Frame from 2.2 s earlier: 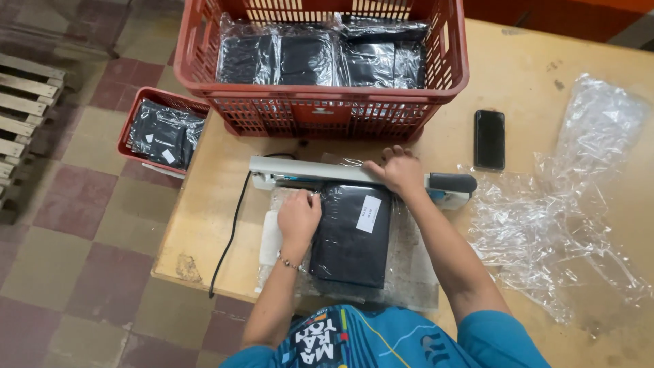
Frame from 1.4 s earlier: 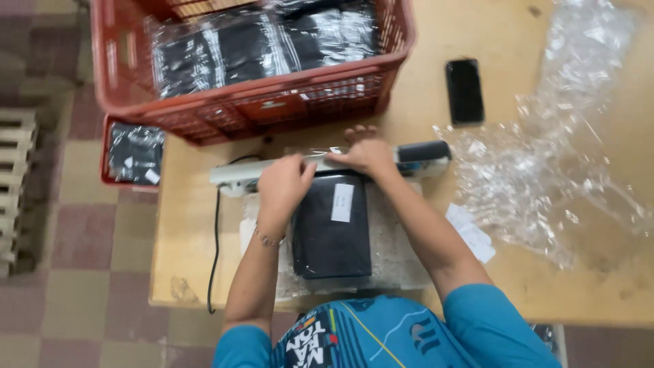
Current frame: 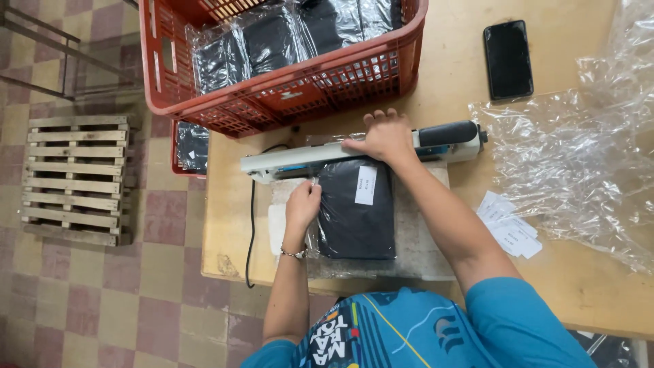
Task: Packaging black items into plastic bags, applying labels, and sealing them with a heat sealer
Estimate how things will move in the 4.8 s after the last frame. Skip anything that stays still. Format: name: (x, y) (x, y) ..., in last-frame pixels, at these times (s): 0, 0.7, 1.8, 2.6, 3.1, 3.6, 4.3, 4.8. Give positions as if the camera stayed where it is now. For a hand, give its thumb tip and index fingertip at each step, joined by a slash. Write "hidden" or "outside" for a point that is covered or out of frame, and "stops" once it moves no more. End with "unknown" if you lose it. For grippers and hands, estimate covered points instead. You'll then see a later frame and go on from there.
black pack in clear plastic bag: (356, 211) (354, 215) (347, 213) (344, 212) (348, 219) (374, 249) stops
left hand: (319, 185)/(317, 193) (348, 187)/(333, 187) (334, 185)/(325, 183) (330, 187)/(324, 184) (341, 202)/(333, 193) (347, 265)/(349, 254) (313, 197)/(312, 203) (320, 195)/(313, 196)
right hand: (343, 142)/(370, 125) (343, 145)/(370, 128) (343, 144)/(370, 133) (341, 144)/(370, 134) (330, 131)/(342, 125) (362, 210)/(368, 196) (341, 221)/(337, 203) (316, 238)/(318, 208)

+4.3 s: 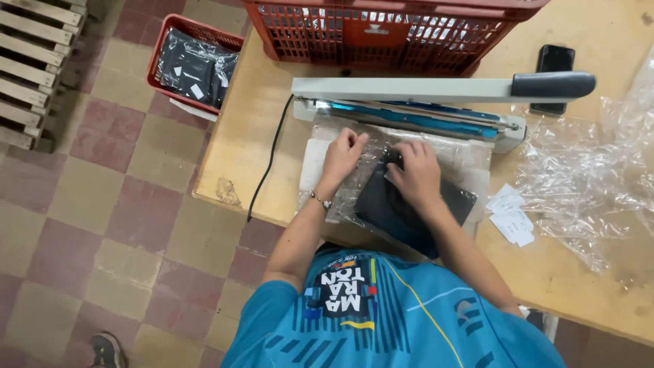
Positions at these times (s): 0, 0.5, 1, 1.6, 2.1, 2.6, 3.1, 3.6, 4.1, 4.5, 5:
heat sealer arm with black handle: (439, 89) (439, 89) (439, 89) (439, 89) (439, 89) (439, 89) (439, 89) (413, 103) (408, 103) (414, 104) (413, 105)
black pack in clear plastic bag: (414, 204) (417, 203) (416, 203) (408, 195) (393, 175) (389, 173) (391, 168) stops
left hand: (368, 135)/(359, 143) (369, 137)/(359, 137) (362, 145)/(343, 145) (365, 125)/(352, 121) (359, 114)/(352, 115) (361, 107)/(352, 109) (354, 134)/(345, 133) (355, 127)/(351, 131) (354, 128)/(348, 133) (366, 75)/(354, 75) (366, 80)/(361, 82)
right hand: (387, 167)/(392, 147) (361, 176)/(372, 147) (363, 175)/(375, 148) (432, 131)/(436, 135) (452, 110)/(453, 113) (445, 107)/(454, 117) (453, 97)/(463, 102) (422, 83)/(444, 98) (418, 87)/(437, 94) (439, 88)/(446, 92) (445, 90)/(439, 85)

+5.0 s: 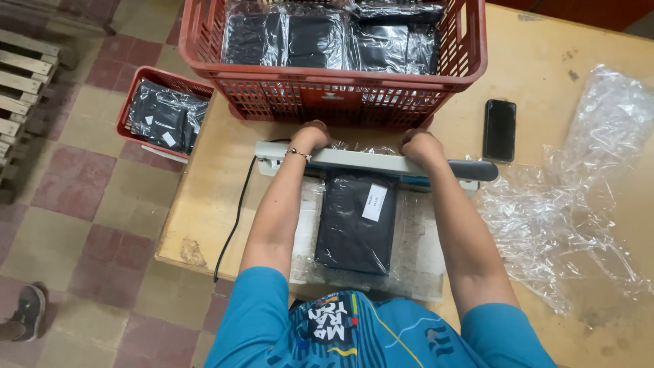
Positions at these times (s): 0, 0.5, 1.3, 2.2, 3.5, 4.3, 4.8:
black pack in clear plastic bag: (357, 223) (356, 224) (362, 226) (357, 222) (339, 224) (323, 228) (321, 226)
left hand: (329, 140)/(326, 140) (329, 143)/(327, 142) (350, 207)/(325, 206) (350, 197)/(338, 202) (337, 196)/(329, 193) (326, 194)/(321, 193) (323, 193)/(319, 194)
right hand: (403, 150)/(397, 144) (393, 145)/(397, 143) (372, 163)/(390, 149) (369, 165)/(389, 140) (359, 164)/(378, 132) (378, 144)/(374, 136) (375, 147)/(376, 136)

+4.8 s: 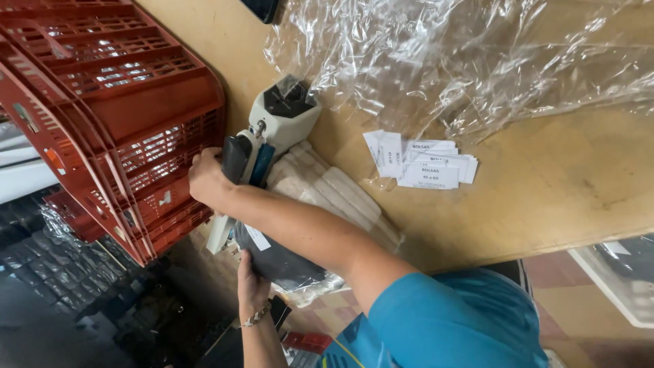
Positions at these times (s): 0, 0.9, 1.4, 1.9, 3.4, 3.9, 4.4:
heat sealer arm with black handle: (227, 192) (241, 200) (222, 202) (230, 187) (188, 231) stops
black pack in clear plastic bag: (281, 258) (288, 246) (287, 249) (281, 267) (283, 301) (301, 274) (306, 269)
left hand: (245, 250)/(256, 241) (256, 240)/(262, 242) (265, 248)/(272, 239) (259, 266)/(264, 253) (239, 280)/(228, 274) (262, 243)/(253, 231) (263, 230)/(264, 222)
right hand: (210, 199)/(206, 182) (234, 213)/(230, 175) (199, 203)/(205, 179) (205, 184)/(211, 167) (278, 204)/(298, 178) (309, 203)/(335, 175) (265, 205)/(282, 185)

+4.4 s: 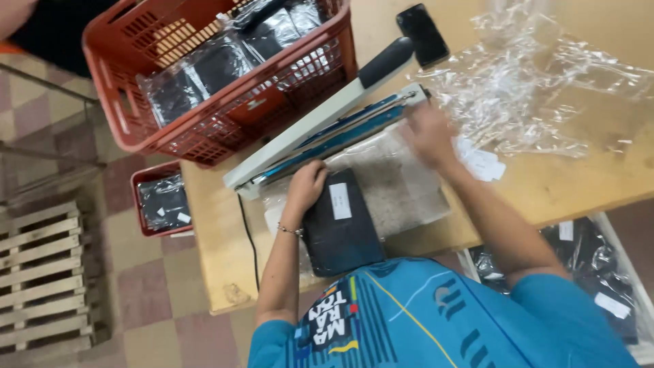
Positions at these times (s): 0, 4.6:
left hand: (328, 171)/(328, 167) (184, 151)/(172, 125)
right hand: (398, 128)/(410, 124) (468, 171)/(481, 154)

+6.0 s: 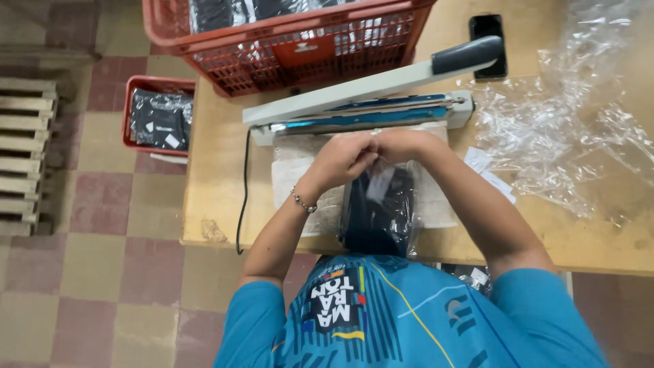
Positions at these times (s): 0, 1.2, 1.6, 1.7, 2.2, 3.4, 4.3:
black pack in clear plastic bag: (378, 208) (358, 234) (358, 205) (358, 205) (353, 201) (355, 195) (356, 180)
small white paper label: (380, 184) (360, 240) (360, 200) (359, 202) (355, 195) hidden (358, 170)
left hand: (377, 153)/(373, 151) (307, 185)/(310, 180) (307, 134)/(300, 131) (313, 140)/(311, 137) (309, 122)/(304, 121) (382, 187)/(382, 155) (312, 138)/(308, 134)
right hand: (376, 175)/(372, 168) (427, 181)/(431, 176) (400, 120)/(403, 108) (388, 132)/(389, 120) (390, 128)/(386, 112) (404, 93)/(406, 93) (399, 111)/(407, 110)

